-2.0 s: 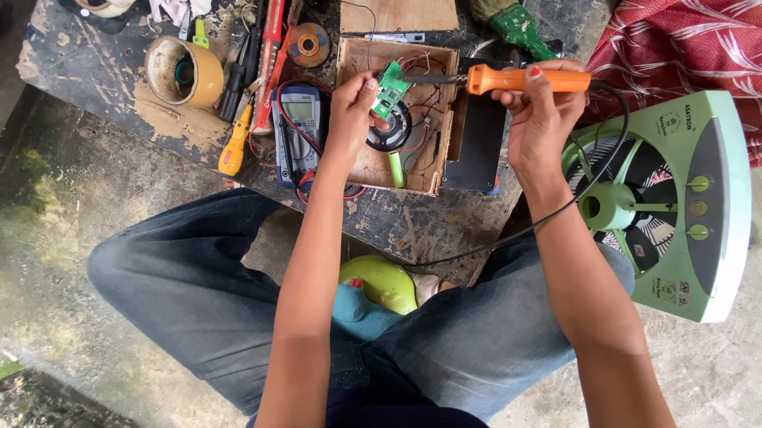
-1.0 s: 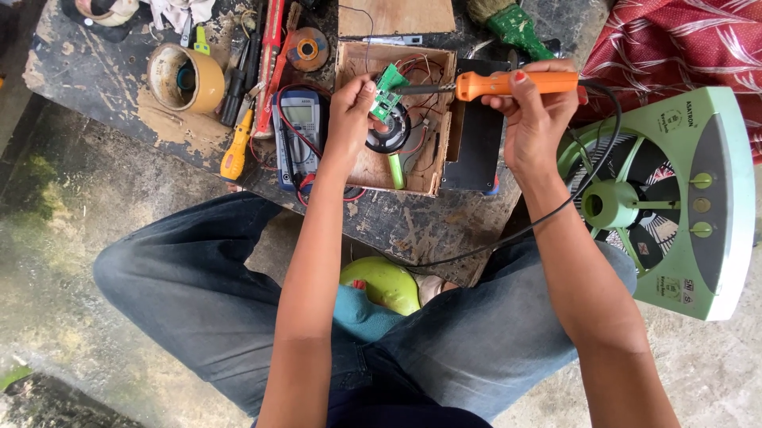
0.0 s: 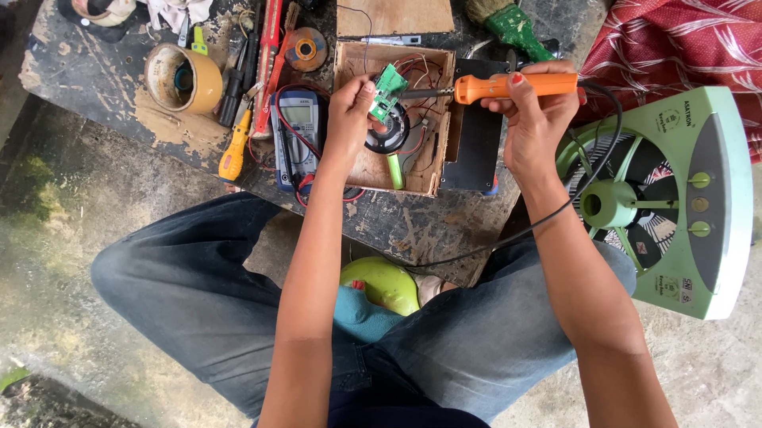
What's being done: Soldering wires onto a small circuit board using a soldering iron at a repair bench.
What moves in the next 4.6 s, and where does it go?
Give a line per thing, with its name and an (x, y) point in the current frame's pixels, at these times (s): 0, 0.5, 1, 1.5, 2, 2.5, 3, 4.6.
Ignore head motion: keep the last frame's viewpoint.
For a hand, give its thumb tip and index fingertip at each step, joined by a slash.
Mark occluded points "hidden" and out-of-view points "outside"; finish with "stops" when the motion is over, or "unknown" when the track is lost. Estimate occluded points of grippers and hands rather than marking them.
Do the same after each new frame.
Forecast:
orange soldering iron: (483, 88) (483, 87) (483, 87) (480, 84) (480, 88) (486, 91) (476, 102) (468, 106)
right hand: (513, 76)/(528, 75) (511, 76)/(526, 74) (511, 77)/(528, 73) (505, 78)/(522, 73) (505, 79)/(523, 75) (516, 84)/(527, 82) (505, 97)/(518, 94) (501, 102)/(509, 95)

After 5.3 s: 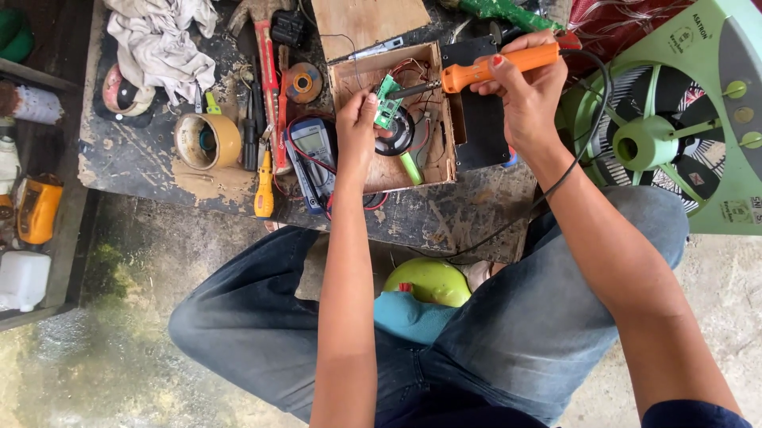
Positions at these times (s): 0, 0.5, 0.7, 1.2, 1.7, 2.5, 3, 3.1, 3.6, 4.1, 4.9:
orange soldering iron: (472, 74) (475, 69) (478, 67) (476, 66) (476, 71) (473, 70) (471, 70) (475, 69) (482, 58) (483, 61) (479, 65)
left hand: (372, 96)/(372, 85) (372, 96)/(372, 85) (372, 96)/(372, 85) (372, 96)/(373, 84) (372, 96)/(372, 85) (372, 97)/(374, 85) (373, 96)/(375, 86) (373, 96)/(375, 86) (376, 91)/(378, 77) (390, 96)/(391, 97) (381, 115)/(369, 87)
right hand: (496, 55)/(509, 53) (501, 50)/(514, 49) (504, 48)/(516, 46) (503, 49)/(516, 47) (498, 53)/(515, 50) (496, 52)/(510, 49) (496, 49)/(501, 53) (502, 45)/(507, 49) (512, 34)/(515, 37) (514, 35)/(518, 37) (502, 41)/(509, 40)

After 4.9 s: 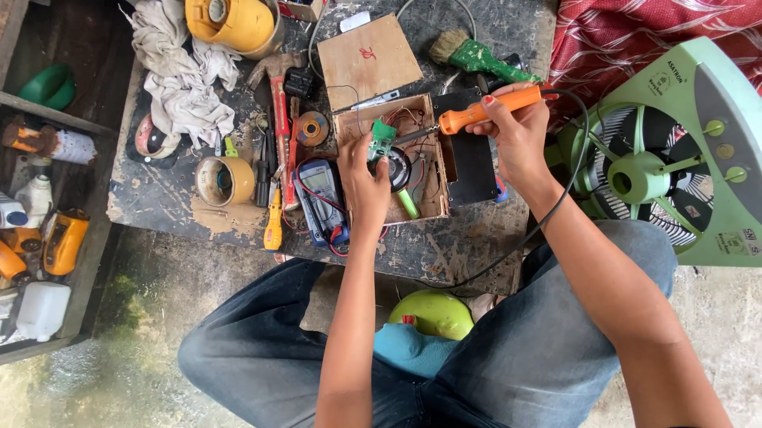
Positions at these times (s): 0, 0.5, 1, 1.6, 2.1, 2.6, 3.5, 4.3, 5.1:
orange soldering iron: (466, 117) (458, 118) (457, 119) (458, 119) (454, 124) (450, 122) (459, 119) stops
left hand: (381, 159)/(370, 135) (380, 162)/(380, 135) (378, 162)/(385, 140) (378, 163)/(383, 138) stops
right hand: (485, 96)/(491, 95) (477, 99)/(485, 96) (473, 108)/(486, 99) (473, 120)/(484, 106) (467, 130)/(474, 113) (461, 128)/(465, 108) (477, 120)/(476, 108) stops

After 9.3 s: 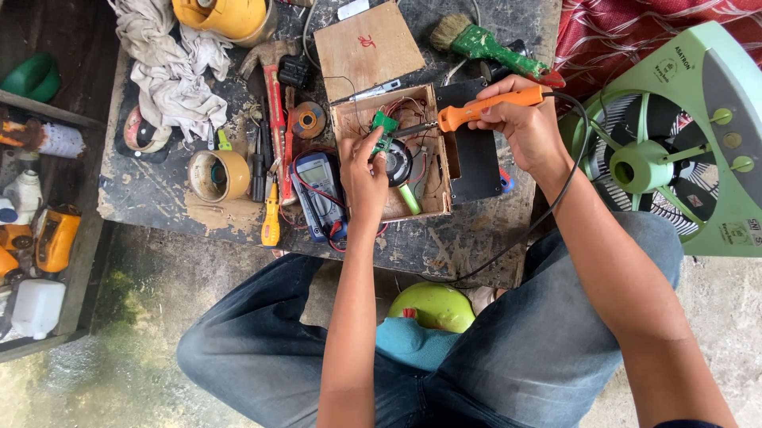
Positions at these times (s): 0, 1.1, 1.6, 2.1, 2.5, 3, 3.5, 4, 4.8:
left hand: (379, 154)/(381, 128) (378, 154)/(380, 128) (379, 155)/(380, 128) (378, 155)/(380, 128) (378, 155)/(380, 128) (379, 153)/(381, 128) (379, 155)/(381, 128) (384, 147)/(384, 140) (385, 144)/(385, 146)
right hand: (483, 113)/(482, 101) (480, 118)/(478, 106) (484, 113)/(482, 101) (479, 115)/(477, 104) (478, 116)/(476, 105) (476, 116)/(473, 105) (480, 115)/(478, 103) (485, 111)/(481, 99) (504, 105)/(497, 94)

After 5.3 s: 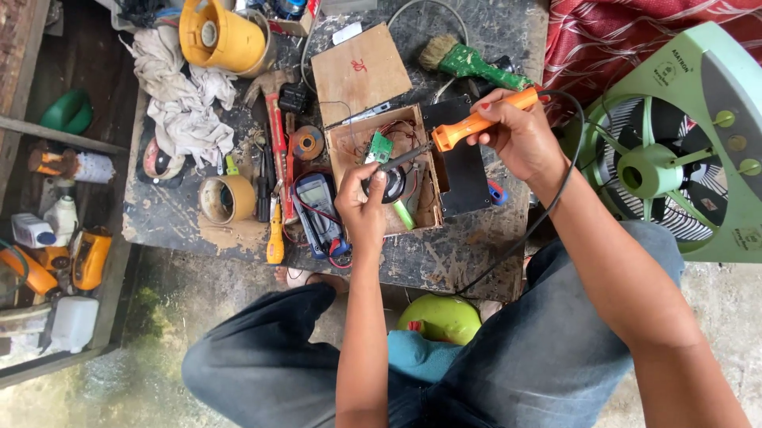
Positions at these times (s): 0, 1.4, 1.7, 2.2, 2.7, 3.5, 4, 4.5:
orange soldering iron: (458, 131) (447, 146) stops
right hand: (481, 108)/(474, 107) (443, 149)/(439, 137) (445, 148)/(441, 135) (444, 150)/(439, 136) (444, 149)/(438, 136) stops

